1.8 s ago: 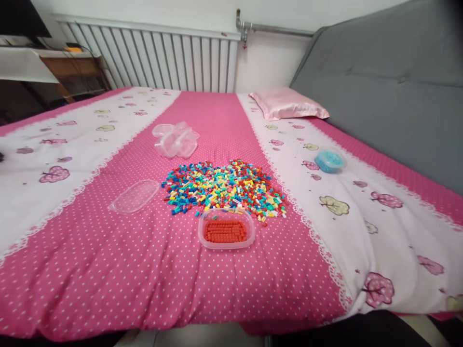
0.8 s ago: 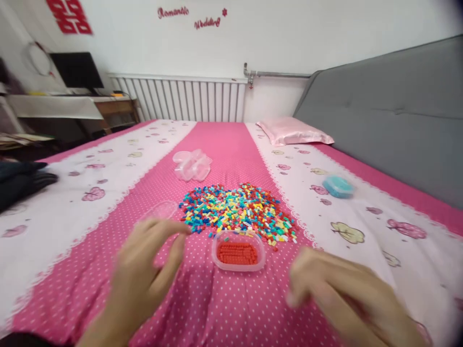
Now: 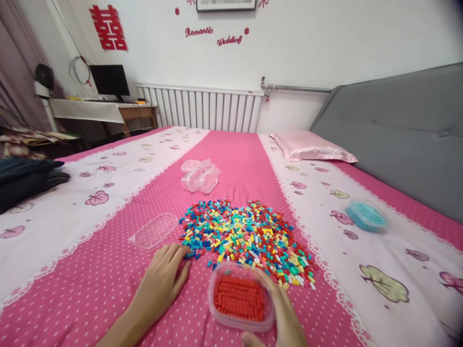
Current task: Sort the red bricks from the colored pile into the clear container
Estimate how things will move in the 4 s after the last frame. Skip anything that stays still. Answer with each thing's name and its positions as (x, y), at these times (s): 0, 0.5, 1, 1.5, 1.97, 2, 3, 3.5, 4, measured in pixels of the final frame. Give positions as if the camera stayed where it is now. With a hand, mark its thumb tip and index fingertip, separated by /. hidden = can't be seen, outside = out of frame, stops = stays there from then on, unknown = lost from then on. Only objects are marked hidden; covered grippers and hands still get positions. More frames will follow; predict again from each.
clear oval container of red bricks: (240, 297) (236, 296) (235, 289) (230, 287) (223, 284) stops
small red brick: hidden hidden (209, 254) (232, 270) hidden hidden hidden hidden hidden
left hand: (188, 260)/(192, 255) (204, 255)/(206, 249) (204, 258)/(208, 253) (231, 268)/(228, 267) (216, 271)/(222, 276) (216, 269)/(221, 276) (222, 262)/(227, 271) (216, 258)/(224, 260) (223, 257)/(227, 256)
right hand: (244, 326)/(259, 273) (248, 314)/(258, 269) (246, 307)/(260, 265) (252, 310)/(259, 267) (249, 314)/(258, 268) stops

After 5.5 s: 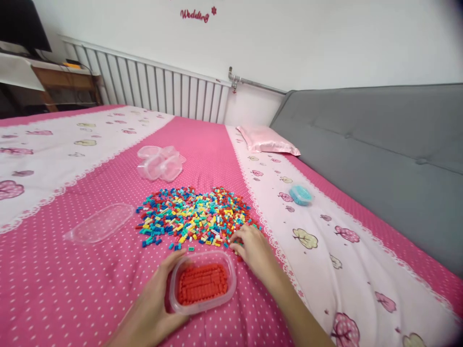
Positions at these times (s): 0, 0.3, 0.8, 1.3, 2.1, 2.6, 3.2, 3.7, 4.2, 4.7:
clear oval container of red bricks: (203, 282) (203, 284) (206, 285) (201, 289) (199, 291) (199, 292) (205, 287) (204, 286) (205, 286) (211, 283)
small red brick: (229, 242) (229, 244) (208, 261) hidden hidden hidden hidden hidden hidden hidden
left hand: (191, 298)/(184, 254) (195, 303)/(187, 256) (206, 304)/(193, 259) (209, 312)/(193, 262) (210, 314)/(194, 263) (209, 311)/(196, 269) (212, 325)/(201, 268) (207, 311)/(201, 271) (207, 309)/(202, 271) (209, 317)/(195, 258)
right hand: (235, 244)/(231, 245) (237, 244)/(230, 245) (217, 268)/(203, 272) (213, 268)/(205, 273) (213, 270)/(205, 276) (203, 274)/(196, 281) (213, 265)/(201, 269) (214, 268)/(203, 272) (215, 267)/(204, 271) (240, 242)/(229, 243)

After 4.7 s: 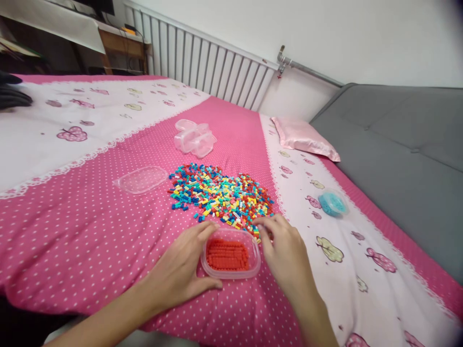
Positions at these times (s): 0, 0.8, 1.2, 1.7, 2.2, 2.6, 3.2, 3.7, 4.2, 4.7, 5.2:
clear oval container of red bricks: (230, 254) (227, 253) (227, 256) (224, 257) (220, 258) (220, 258) (221, 257) (226, 256) (225, 256) (224, 256) (221, 258)
small red brick: hidden hidden (258, 219) (233, 237) hidden hidden hidden (240, 233) (231, 242) (229, 242) hidden
left hand: (223, 282)/(219, 228) (213, 266)/(213, 225) (215, 269)/(216, 230) (218, 272)/(219, 233) (220, 275)/(219, 235) (219, 275)/(220, 235) (218, 271)/(219, 236) (216, 271)/(218, 235) (218, 272)/(218, 236) stops
right hand: (262, 227)/(250, 225) (243, 223)/(236, 223) (261, 219)/(254, 216) (238, 242)/(229, 238) (239, 244)/(229, 252) (239, 247)/(228, 249) (235, 240)/(228, 246) (245, 239)/(242, 242) (239, 248)/(230, 245) stops

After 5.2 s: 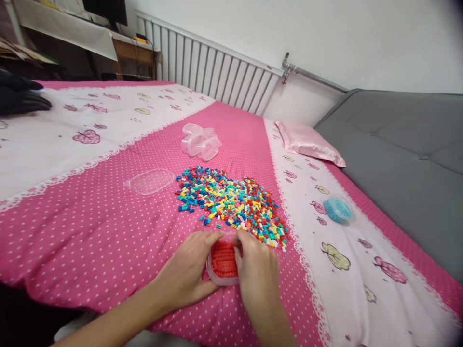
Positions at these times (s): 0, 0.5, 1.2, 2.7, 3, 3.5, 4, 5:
left hand: (225, 277)/(227, 240) (225, 280)/(228, 242) (224, 278)/(229, 242) (212, 268)/(226, 238) (211, 266)/(224, 237) stops
right hand: (242, 247)/(232, 249) (241, 247)/(232, 249) (243, 247)/(233, 250) (275, 235)/(266, 234) (269, 235)/(261, 231) (283, 227)/(276, 216) (282, 222)/(284, 212) (284, 222)/(277, 211)

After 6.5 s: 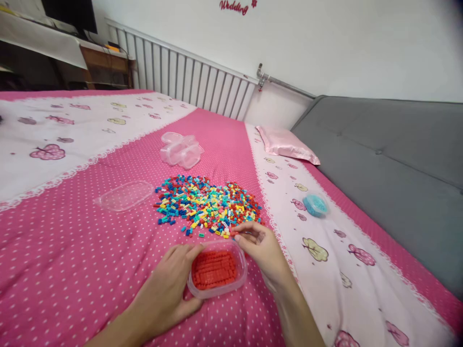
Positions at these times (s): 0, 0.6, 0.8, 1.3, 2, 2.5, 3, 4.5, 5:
small red brick: (234, 232) (226, 241) (221, 244) (221, 249) (221, 252) hidden hidden hidden hidden
left hand: (194, 285)/(206, 251) (194, 287)/(206, 252) (194, 287)/(207, 251) (195, 287)/(207, 252) (196, 287)/(207, 252) (197, 287)/(208, 253) (197, 287)/(209, 253) (200, 275)/(199, 260) (197, 270)/(198, 262)
right hand: (232, 236)/(234, 232) (226, 246)/(224, 241) (225, 246)/(219, 246) (230, 254)/(220, 252) (229, 251)/(223, 253) (228, 248)/(224, 256) (226, 248)/(221, 253) (230, 247)/(219, 257) unknown

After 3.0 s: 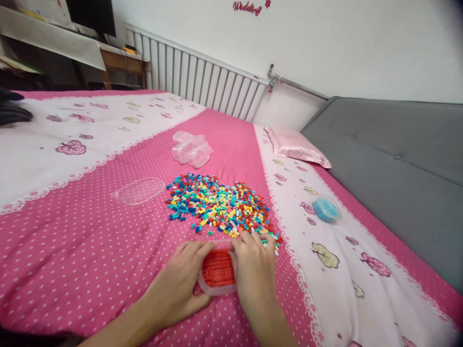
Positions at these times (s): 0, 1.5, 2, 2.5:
left hand: (207, 282)/(219, 250) (209, 271)/(209, 256) (206, 266)/(207, 258) (211, 278)/(209, 260)

